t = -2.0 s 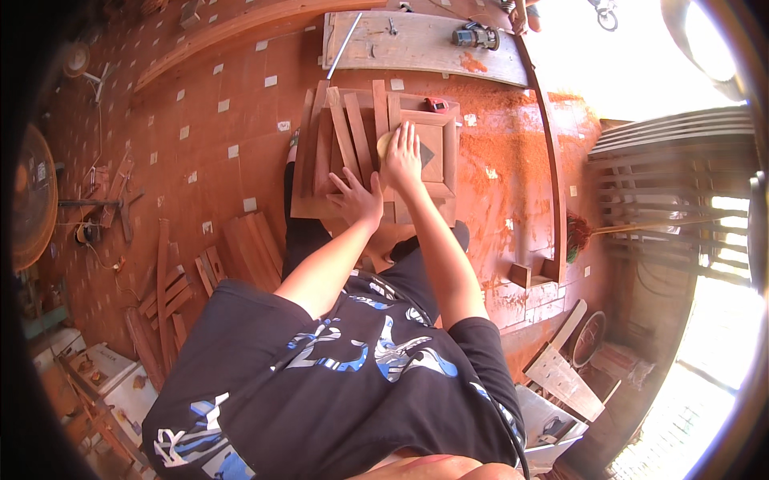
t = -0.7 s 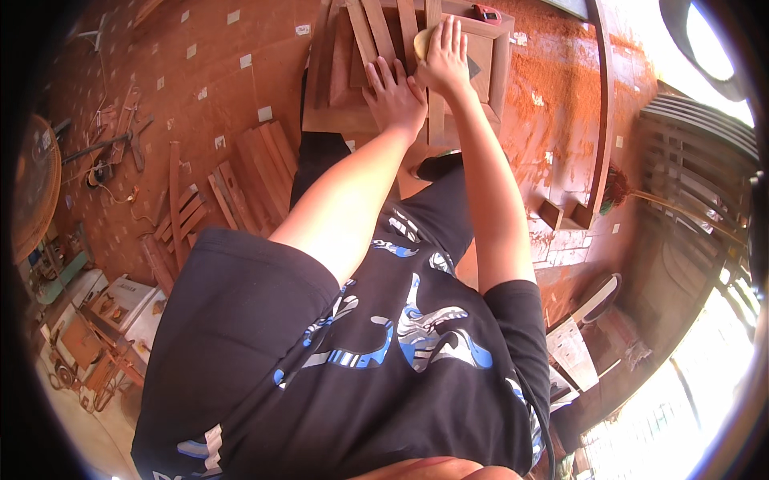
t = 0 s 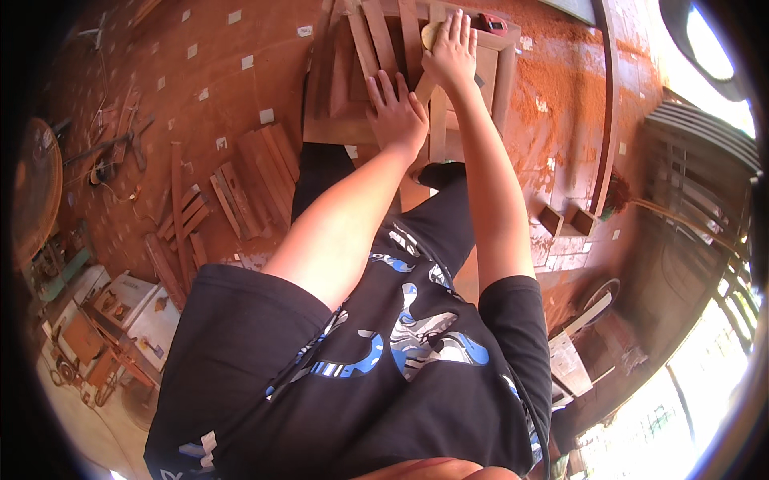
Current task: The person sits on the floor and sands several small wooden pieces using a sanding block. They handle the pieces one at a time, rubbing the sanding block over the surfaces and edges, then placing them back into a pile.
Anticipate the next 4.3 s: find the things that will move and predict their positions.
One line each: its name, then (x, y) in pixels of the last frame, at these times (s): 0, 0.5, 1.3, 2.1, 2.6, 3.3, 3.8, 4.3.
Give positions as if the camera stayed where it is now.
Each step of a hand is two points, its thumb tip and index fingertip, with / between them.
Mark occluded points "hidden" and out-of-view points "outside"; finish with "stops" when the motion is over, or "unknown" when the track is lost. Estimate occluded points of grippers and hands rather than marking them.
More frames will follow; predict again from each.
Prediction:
round yellow sanding pad: (439, 38) (440, 46) (451, 40) (449, 47) (454, 40) (459, 34) (473, 42) (452, 56)
light brown wooden slat: (425, 86) (425, 92) (428, 89) (423, 94) (427, 87) (432, 82) (440, 81) (429, 85)
left hand: (412, 96)/(398, 75) (413, 96)/(398, 75) (413, 98)/(401, 76) (410, 97)/(398, 75) (411, 99)/(399, 76) (416, 95)/(404, 72) (425, 86)/(410, 63) (426, 82)/(407, 61)
right hand: (427, 49)/(452, 17) (427, 55)/(451, 24) (432, 37)/(449, 33) (420, 52)/(441, 28) (429, 36)/(451, 24) (436, 32)/(459, 14) (454, 37)/(477, 24) (424, 58)/(458, 35)

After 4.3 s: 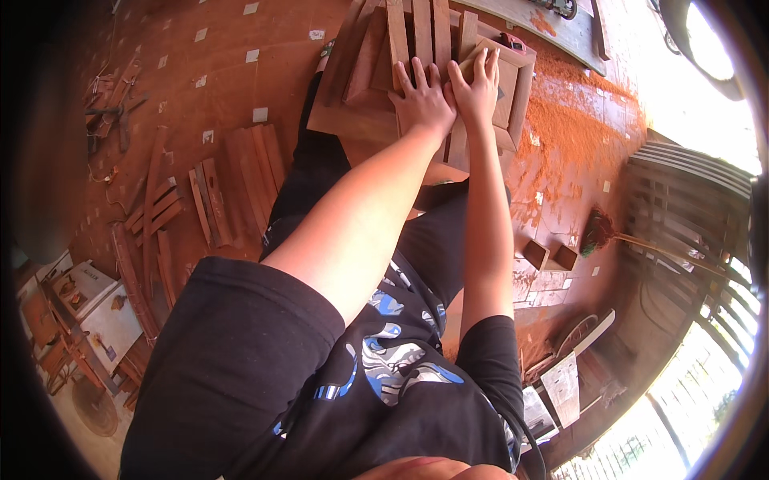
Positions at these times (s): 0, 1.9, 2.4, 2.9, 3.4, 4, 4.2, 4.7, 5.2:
round yellow sanding pad: (477, 67) (480, 51) (471, 58) (479, 44) (466, 64) (483, 40) (471, 58) (484, 43) (467, 68)
left hand: (447, 87)/(431, 65) (452, 100)/(426, 72) (451, 107)/(424, 68) stops
right hand: (450, 63)/(485, 48) (468, 41)/(497, 42) (462, 44)/(488, 43) (470, 33)/(492, 34) (450, 54)/(495, 49) (466, 31)/(490, 28) (451, 51)/(490, 41) (472, 28)/(501, 30) (454, 54)/(489, 49)

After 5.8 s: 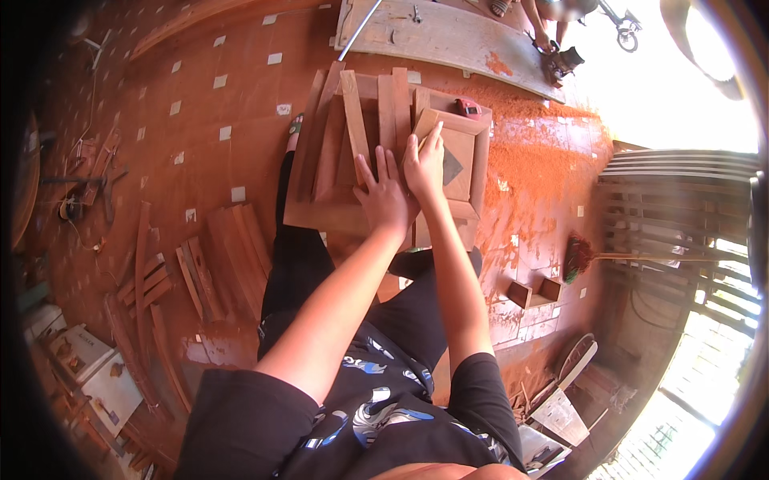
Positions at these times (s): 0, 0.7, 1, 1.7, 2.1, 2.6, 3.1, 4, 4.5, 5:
round yellow sanding pad: (423, 146) (424, 146) (442, 116) (443, 241) (449, 242) (450, 241) (414, 235) (417, 232) (387, 250) (394, 249)
light brown wooden slat: (407, 166) (407, 164) (413, 159) (413, 159) (396, 171) (383, 190) (355, 240) (357, 243) (352, 248) (351, 247)
left hand: (412, 183)/(385, 150) (419, 185)/(388, 149) (412, 181)/(391, 149) (417, 170)/(388, 144) (399, 187)/(381, 160) (353, 243)/(350, 231) (304, 283)/(310, 258) (301, 285)/(301, 262) (302, 286)/(304, 269) (303, 285)/(303, 270)
right hand: (411, 133)/(442, 120) (410, 138)/(440, 124) (430, 101)/(454, 102) (469, 232)/(456, 216) (475, 236)/(457, 218) (472, 232)/(458, 214) (399, 241)/(419, 206) (405, 238)/(424, 207) (377, 261)/(382, 226) (380, 258)/(389, 226)

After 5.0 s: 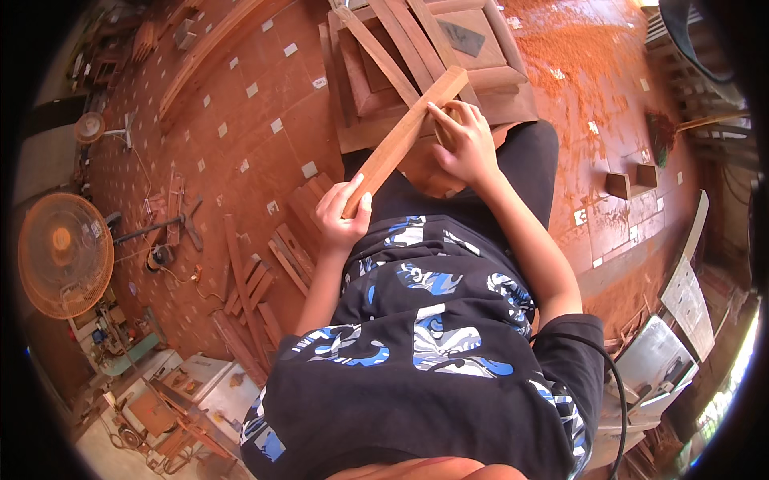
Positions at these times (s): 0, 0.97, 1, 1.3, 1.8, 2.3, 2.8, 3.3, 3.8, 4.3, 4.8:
round yellow sanding pad: (446, 128) (423, 133) (410, 152) (430, 116) (436, 109) (441, 108) (433, 108) (418, 119) (399, 154) (396, 157) (370, 160)
left hand: (365, 193)/(359, 176) (371, 200)/(367, 184) (369, 199)/(365, 182) (373, 195)/(369, 181) (374, 195)/(370, 180) (376, 197)/(371, 185) (378, 197)/(367, 190) (369, 189)/(359, 189) stops
right hand: (437, 145)/(430, 106) (408, 146)/(412, 116) (397, 162)/(399, 130) (414, 121)/(415, 93) (420, 113)/(422, 89) (425, 108)/(426, 86) (417, 109)/(416, 86) (404, 124)/(401, 99) (391, 171)/(380, 142) (383, 169)/(375, 143) (362, 190)/(349, 164)

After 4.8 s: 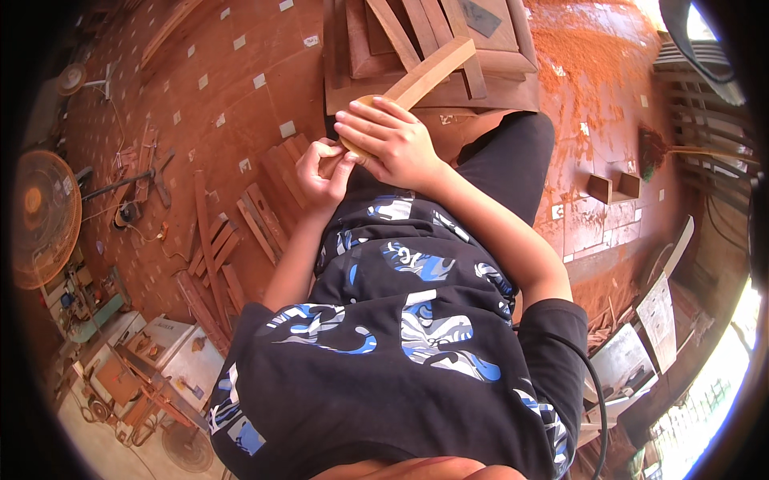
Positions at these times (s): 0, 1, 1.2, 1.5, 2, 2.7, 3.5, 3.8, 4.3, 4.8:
round yellow sanding pad: (363, 125) (357, 131) (378, 118) (363, 120) (424, 112) (470, 79) (457, 102) (484, 80) (446, 72) (449, 77)
light brown wooden slat: (394, 101) (391, 102) (393, 102) (392, 100) (418, 95) (457, 84) (476, 75) (465, 82) (429, 76) (430, 71)
left hand: (352, 154)/(341, 154) (339, 154)/(332, 153) (340, 156)/(330, 152) (341, 154)/(330, 155) (398, 143)/(365, 132) (421, 122)/(410, 123) (416, 86)/(418, 98) (411, 83)/(409, 103) (342, 101)/(359, 98) (354, 96)/(359, 96)
right hand: (350, 156)/(340, 126) (348, 160)/(335, 130) (364, 133)/(355, 110) (350, 147)/(344, 121) (400, 140)/(402, 94) (457, 84)/(464, 56) (426, 137)/(441, 87) (472, 76)/(485, 55) (426, 82)/(434, 56) (434, 82)/(437, 60)

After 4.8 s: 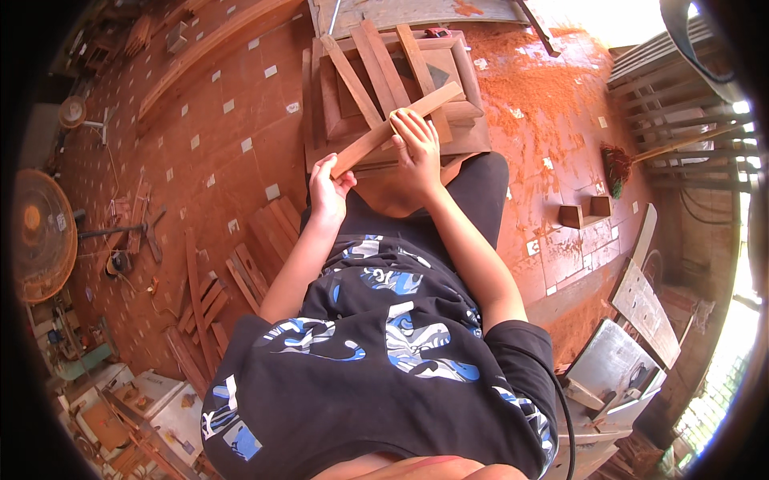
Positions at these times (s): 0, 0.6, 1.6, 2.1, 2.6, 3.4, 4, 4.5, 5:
round yellow sanding pad: (405, 131) (411, 129) (387, 120) (389, 115) (400, 113) (330, 182) (355, 150) (374, 132) (377, 130)
left hand: (329, 154)/(333, 155) (354, 156)/(377, 144) (339, 151)/(352, 155) (335, 160)/(352, 155) (332, 157)/(350, 149) (324, 166)/(344, 156) (328, 166)/(348, 159) stops
right hand: (393, 137)/(394, 117) (398, 135)/(404, 113) (368, 127)/(367, 112) (370, 120)/(368, 106) (383, 121)/(381, 104) (325, 210)/(311, 185) (349, 172)/(336, 152) (367, 145)/(357, 127) (366, 144)/(356, 127)

